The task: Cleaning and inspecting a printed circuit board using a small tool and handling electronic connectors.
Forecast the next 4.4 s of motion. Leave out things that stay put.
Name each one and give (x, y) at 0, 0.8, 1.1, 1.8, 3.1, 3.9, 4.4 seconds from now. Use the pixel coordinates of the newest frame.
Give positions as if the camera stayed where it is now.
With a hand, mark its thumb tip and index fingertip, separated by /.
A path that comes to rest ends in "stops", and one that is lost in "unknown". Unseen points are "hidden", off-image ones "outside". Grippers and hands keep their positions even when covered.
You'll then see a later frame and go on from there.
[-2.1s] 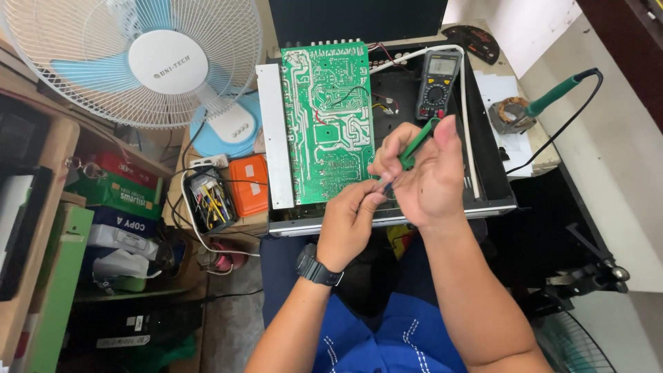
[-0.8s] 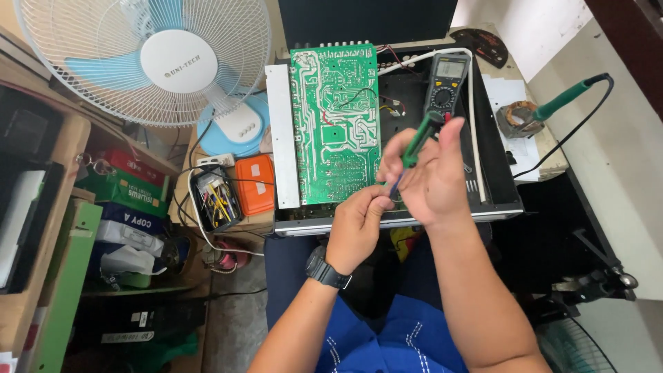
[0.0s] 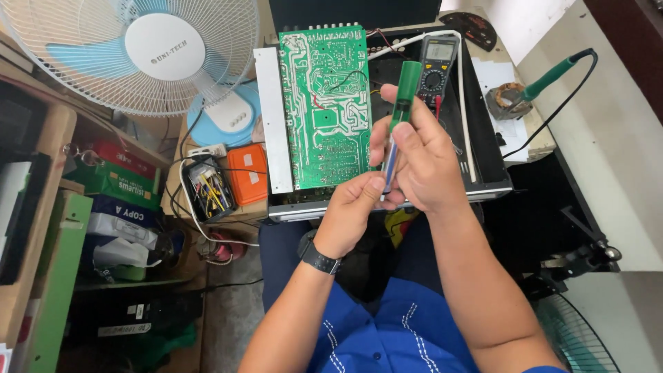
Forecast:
green and silver desoldering pump: (398, 130) (312, 181) (295, 173) (292, 177) (342, 211) (336, 251) (352, 241)
small black pump nozzle: (383, 196) (356, 213) (345, 220) hidden hidden hidden hidden
left hand: (380, 177)/(396, 179) (318, 184)/(331, 164) (292, 183)/(311, 169) (311, 189)/(314, 172) (344, 222)/(337, 203) (373, 240)/(359, 251) (349, 212)/(376, 210)
right hand: (399, 126)/(388, 89) (347, 186)/(331, 204) (346, 205)/(328, 228) (344, 204)/(338, 226) (353, 179)/(376, 209) (361, 195)/(375, 213) (380, 173)/(383, 198)

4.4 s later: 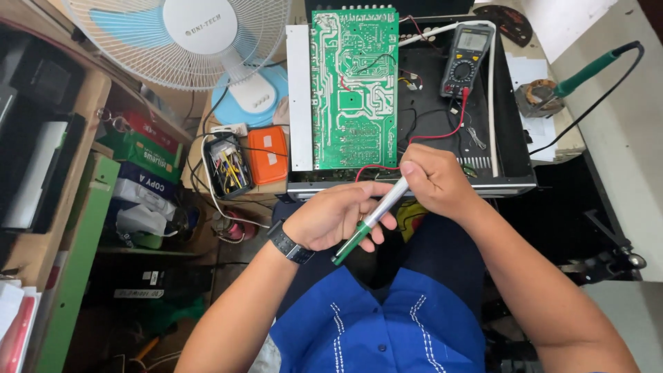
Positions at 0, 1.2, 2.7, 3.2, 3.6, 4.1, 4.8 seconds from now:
green and silver desoldering pump: (371, 221) (375, 210) (378, 206) (382, 207) (383, 203) (381, 206) (376, 213)
left hand: (370, 192)/(397, 193) (398, 229)/(385, 195) (389, 209)/(386, 203) (385, 203)/(387, 215) (386, 207)/(383, 212) (382, 210)/(382, 205) (383, 222)/(382, 205)
right hand: (405, 155)/(405, 181) (394, 175)/(411, 202) (395, 179)/(402, 207) (393, 182)/(405, 207) (391, 186)/(394, 202) (392, 205)/(388, 197) (394, 207)/(389, 202)

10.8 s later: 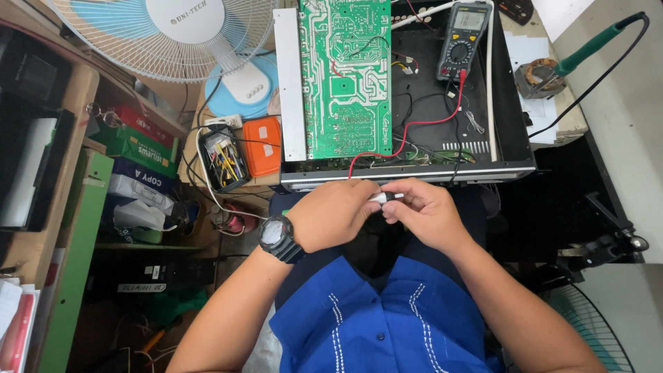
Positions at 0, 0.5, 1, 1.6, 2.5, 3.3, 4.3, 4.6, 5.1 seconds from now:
green and silver desoldering pump: (376, 198) (377, 201) (369, 203) (372, 201) (381, 196) (378, 198) (378, 181) (424, 88) (491, 90)
small black pump nozzle: (393, 196) (392, 200) (395, 200) (396, 196) (399, 194) (395, 197) (413, 197) (425, 190) (514, 149)
left hand: (377, 203)/(373, 198) (373, 205)/(368, 208) (375, 214)/(374, 196) (376, 212)/(375, 193) (374, 200)/(376, 199) (374, 201)/(377, 198) (378, 195)/(372, 180) (427, 108)/(422, 89) (487, 103)/(491, 84)
right hand: (387, 205)/(383, 187) (387, 210)/(383, 194) (389, 204)/(386, 193) (388, 206)/(389, 192) (394, 205)/(394, 190) (397, 209)/(396, 191) (414, 206)/(415, 190) (423, 200)/(427, 186) (512, 154)/(523, 141)

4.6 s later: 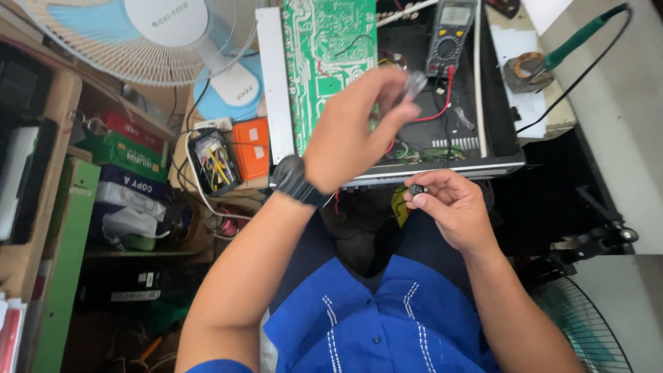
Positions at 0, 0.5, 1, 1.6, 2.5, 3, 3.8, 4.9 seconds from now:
green and silver desoldering pump: (410, 88) (481, 86) (460, 105) (445, 98) hidden hidden hidden hidden
small black pump nozzle: (416, 190) (505, 146) (504, 143) (453, 142) (157, 239) (167, 227) (159, 232) (132, 295)
small yellow cleaning brush: hidden hidden hidden hidden (198, 180) (202, 157) (200, 150) (155, 279)
left hand: (413, 108)/(408, 89) (477, 100)/(480, 80) (459, 114)/(459, 102) (427, 128)/(436, 104) (164, 241)/(153, 237) (173, 229)/(162, 224) (166, 234)/(153, 227) (129, 300)/(122, 296)
right hand: (415, 199)/(419, 186) (503, 151)/(513, 137) (499, 151)/(509, 133) (462, 149)/(461, 130) (201, 177)/(201, 172) (202, 161)/(211, 157) (199, 155)/(207, 152) (161, 280)/(149, 276)

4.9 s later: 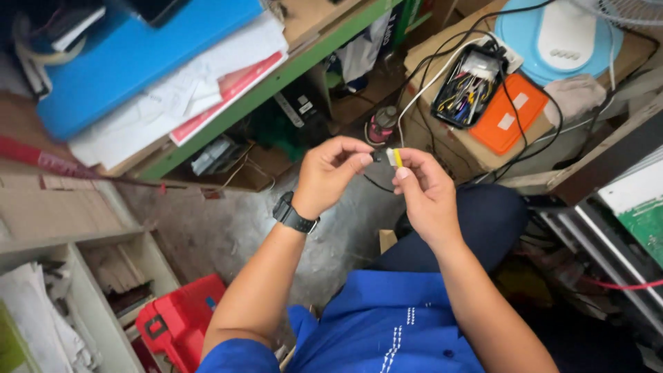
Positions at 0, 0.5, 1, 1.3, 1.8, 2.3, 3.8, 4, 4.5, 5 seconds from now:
small black pump nozzle: (376, 155) (326, 182) (319, 202) (318, 212) (321, 226) (322, 226) (326, 216) (323, 220) stops
small yellow cleaning brush: (398, 161) (339, 215) (340, 206) (341, 217) (343, 223) (337, 227) (339, 226) (353, 220) (345, 226) (358, 220)
left hand: (370, 156)/(368, 146) (322, 180)/(323, 178) (315, 197)/(315, 197) (313, 206)/(315, 206) (321, 221)/(320, 221) (324, 218)/(321, 220) (328, 207)/(323, 214) stops
right hand: (401, 168)/(397, 153) (339, 216)/(335, 212) (340, 206)/(336, 203) (332, 219)/(333, 217) (338, 224)/(336, 226) (339, 226)/(337, 229) (333, 230)/(331, 228) (347, 224)/(346, 223) (338, 230)/(336, 229) (349, 224)/(349, 221)

